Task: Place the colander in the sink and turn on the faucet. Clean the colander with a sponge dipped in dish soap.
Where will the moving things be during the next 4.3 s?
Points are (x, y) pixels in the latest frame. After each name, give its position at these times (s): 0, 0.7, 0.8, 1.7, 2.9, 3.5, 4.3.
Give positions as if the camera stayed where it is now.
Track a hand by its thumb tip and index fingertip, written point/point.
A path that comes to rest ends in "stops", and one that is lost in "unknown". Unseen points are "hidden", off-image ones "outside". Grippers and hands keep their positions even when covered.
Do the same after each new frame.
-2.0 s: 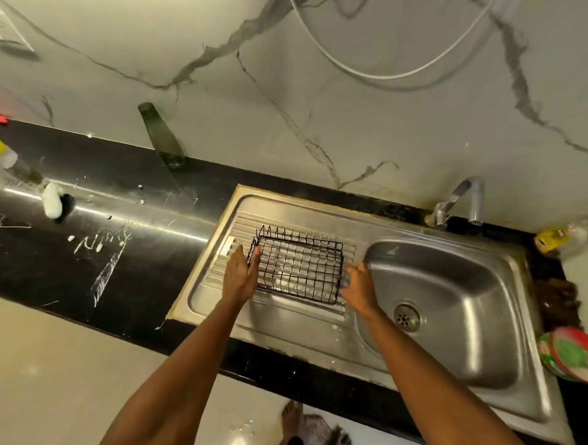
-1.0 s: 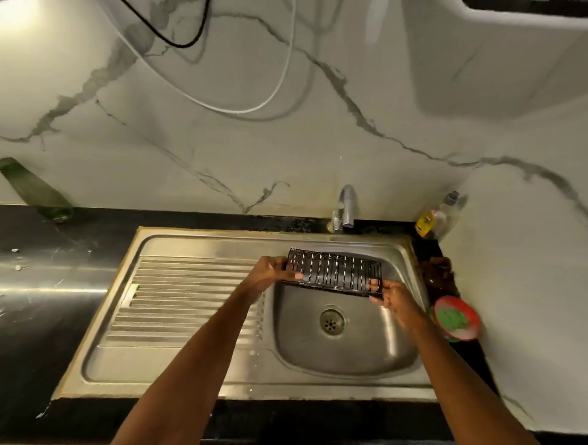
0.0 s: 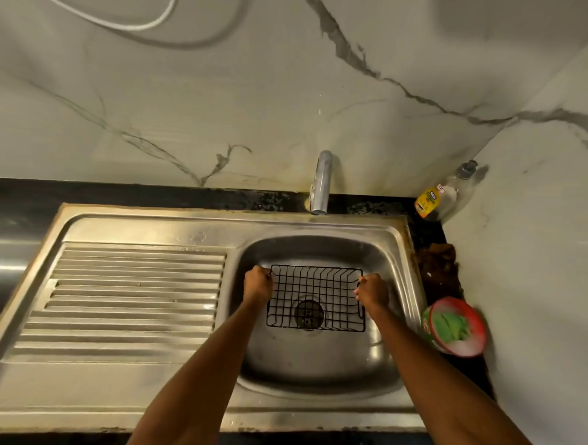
green sponge: (451, 327) (451, 327) (451, 327) (451, 327) hidden (469, 320) (479, 316)
left hand: (267, 278)/(271, 282) (288, 247)/(283, 248) (309, 225)/(300, 228) (305, 212)/(301, 218) (432, 338)/(420, 322) (413, 336)/(400, 324) (358, 327)/(362, 328)
right hand: (359, 286)/(358, 288) (348, 275)/(347, 274) (330, 270)/(329, 270) (301, 236)/(310, 233) (436, 317)/(459, 310) (474, 323)/(477, 310) (473, 325)/(476, 319)

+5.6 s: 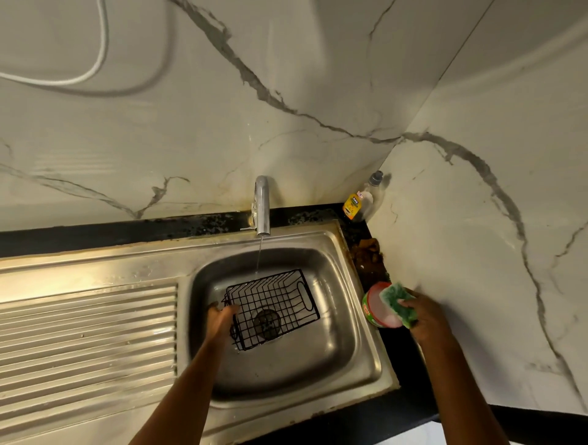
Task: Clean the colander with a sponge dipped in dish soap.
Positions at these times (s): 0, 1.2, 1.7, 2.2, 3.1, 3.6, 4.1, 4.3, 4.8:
black wire basket colander: (271, 309) (270, 293) (269, 289) (271, 290) (276, 292) (278, 287) (280, 289) (280, 297) (280, 283)
green sponge: (399, 304) (249, 278) (242, 285) (295, 269) (271, 272) (251, 280) (255, 272) (273, 264) (244, 274)
left hand: (240, 309)/(232, 310) (250, 288)/(236, 274) (248, 288)/(233, 272) (251, 294)/(237, 272) (262, 294)/(245, 270) (263, 292)/(248, 270) (263, 298)/(248, 272) (267, 302)/(252, 274) (266, 283)/(251, 268)
right hand: (399, 307)/(395, 293) (268, 288)/(255, 263) (283, 295)/(261, 271) (308, 286)/(302, 256) (283, 286)/(268, 265) (268, 287)/(249, 267) (276, 273)/(264, 254) (277, 275)/(267, 254) (260, 281)/(245, 263)

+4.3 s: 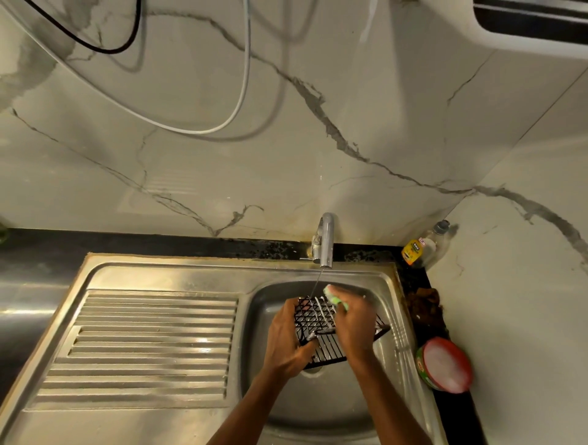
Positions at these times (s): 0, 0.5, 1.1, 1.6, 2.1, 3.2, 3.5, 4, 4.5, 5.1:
black wire basket colander: (333, 330) (333, 316) (331, 319) (326, 320) (332, 317) (324, 319) (319, 322) (325, 321) (326, 323) (308, 326)
green sponge: (334, 296) (309, 301) (292, 300) (309, 292) (306, 298) (317, 298) (333, 290) (299, 295) (291, 311) (361, 304)
left hand: (323, 332)/(311, 303) (324, 313)/(310, 296) (319, 325)/(312, 300) (319, 329)/(305, 296) (316, 317)/(306, 290) (301, 328)/(293, 290) (299, 332)/(293, 295) (307, 325)/(297, 293) (302, 327)/(291, 294) (280, 331)/(273, 298)
right hand: (333, 308)/(326, 286) (317, 311)/(307, 290) (306, 309)/(298, 291) (321, 304)/(308, 284) (322, 315)/(305, 296) (335, 317)/(323, 298) (342, 306)/(335, 281) (313, 315)/(304, 292) (315, 330)/(296, 309) (377, 327)/(369, 298)

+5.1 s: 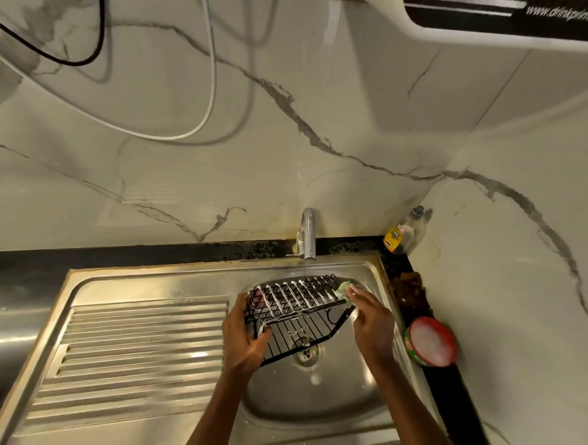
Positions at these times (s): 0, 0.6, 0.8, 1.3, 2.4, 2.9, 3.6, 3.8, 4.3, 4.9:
green sponge: (346, 292) (315, 295) (334, 295) (334, 291) (281, 315) (288, 314) (325, 290) (291, 300) (336, 297) (325, 285)
left hand: (270, 325)/(261, 294) (282, 330)/(269, 291) (281, 333)/(267, 292) (285, 338)/(275, 292) (285, 321)/(276, 292) (283, 322)/(271, 292) (289, 334)/(274, 289) (286, 332)/(270, 290) (281, 335)/(270, 292) (280, 336)/(269, 291)
right hand: (364, 312)/(353, 284) (322, 312)/(312, 293) (344, 303)/(336, 282) (337, 302)/(328, 278) (301, 331)/(287, 304) (307, 331)/(293, 305) (336, 308)/(331, 281) (308, 312)/(293, 293) (355, 313)/(344, 291) (335, 308)/(331, 282)

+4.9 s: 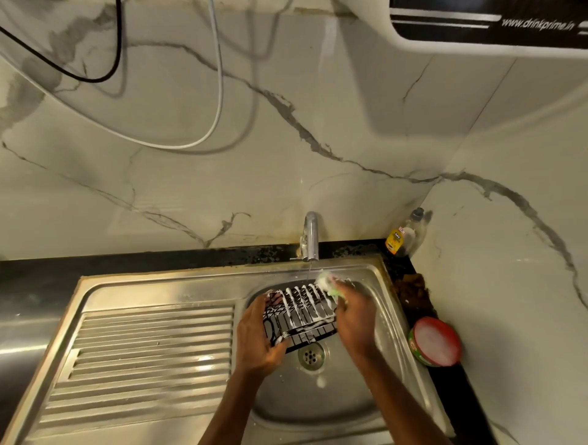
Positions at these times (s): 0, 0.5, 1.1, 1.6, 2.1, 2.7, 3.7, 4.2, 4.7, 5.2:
black wire basket colander: (305, 316) (321, 322) (326, 332) (323, 313) (324, 316) (313, 330) (307, 334) (330, 324) (324, 326) (328, 318)
green sponge: (329, 285) (381, 288) (377, 291) (322, 295) (327, 312) (365, 302) (360, 300) (302, 312) (349, 295) (316, 314)
left hand: (286, 335)/(274, 291) (287, 326)/(276, 294) (322, 326)/(277, 311) (322, 310)/(275, 301) (318, 319)/(273, 305) (301, 328)/(263, 313) (291, 301)/(298, 310) (294, 306)/(309, 311) (299, 304)/(313, 314) (295, 307)/(309, 318)
right hand: (339, 307)/(334, 281) (380, 304)/(376, 297) (383, 303)/(378, 288) (341, 312)/(330, 290) (348, 326)/(336, 313) (374, 308)/(366, 295) (362, 296)/(363, 292) (335, 324)/(316, 308) (364, 322)/(352, 293) (338, 339)/(317, 315)

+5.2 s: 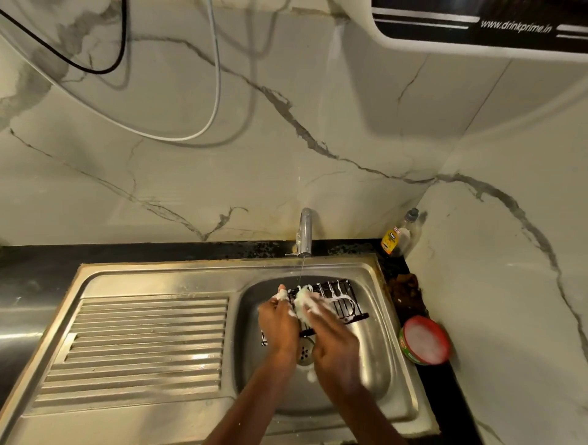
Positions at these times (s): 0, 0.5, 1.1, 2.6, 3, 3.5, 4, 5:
black wire basket colander: (317, 310) (311, 302) (316, 301) (308, 311) (307, 310) (304, 291) (302, 298) (303, 304)
green sponge: (305, 305) (344, 301) (336, 303) (318, 288) (333, 278) (334, 278) (329, 284) (334, 300)
left hand: (285, 298)/(298, 309) (279, 297)/(292, 295) (284, 304)/(295, 291) (278, 302)/(286, 296) (275, 300)/(281, 299) (282, 278)/(282, 285) (291, 274)/(296, 285) (275, 284)/(282, 286)
right hand: (325, 330)/(306, 306) (362, 320)/(340, 304) (362, 319)/(339, 306) (339, 303)/(324, 288) (339, 301)/(329, 277) (338, 308)/(332, 282) (349, 306)/(333, 282) (340, 324)/(327, 306)

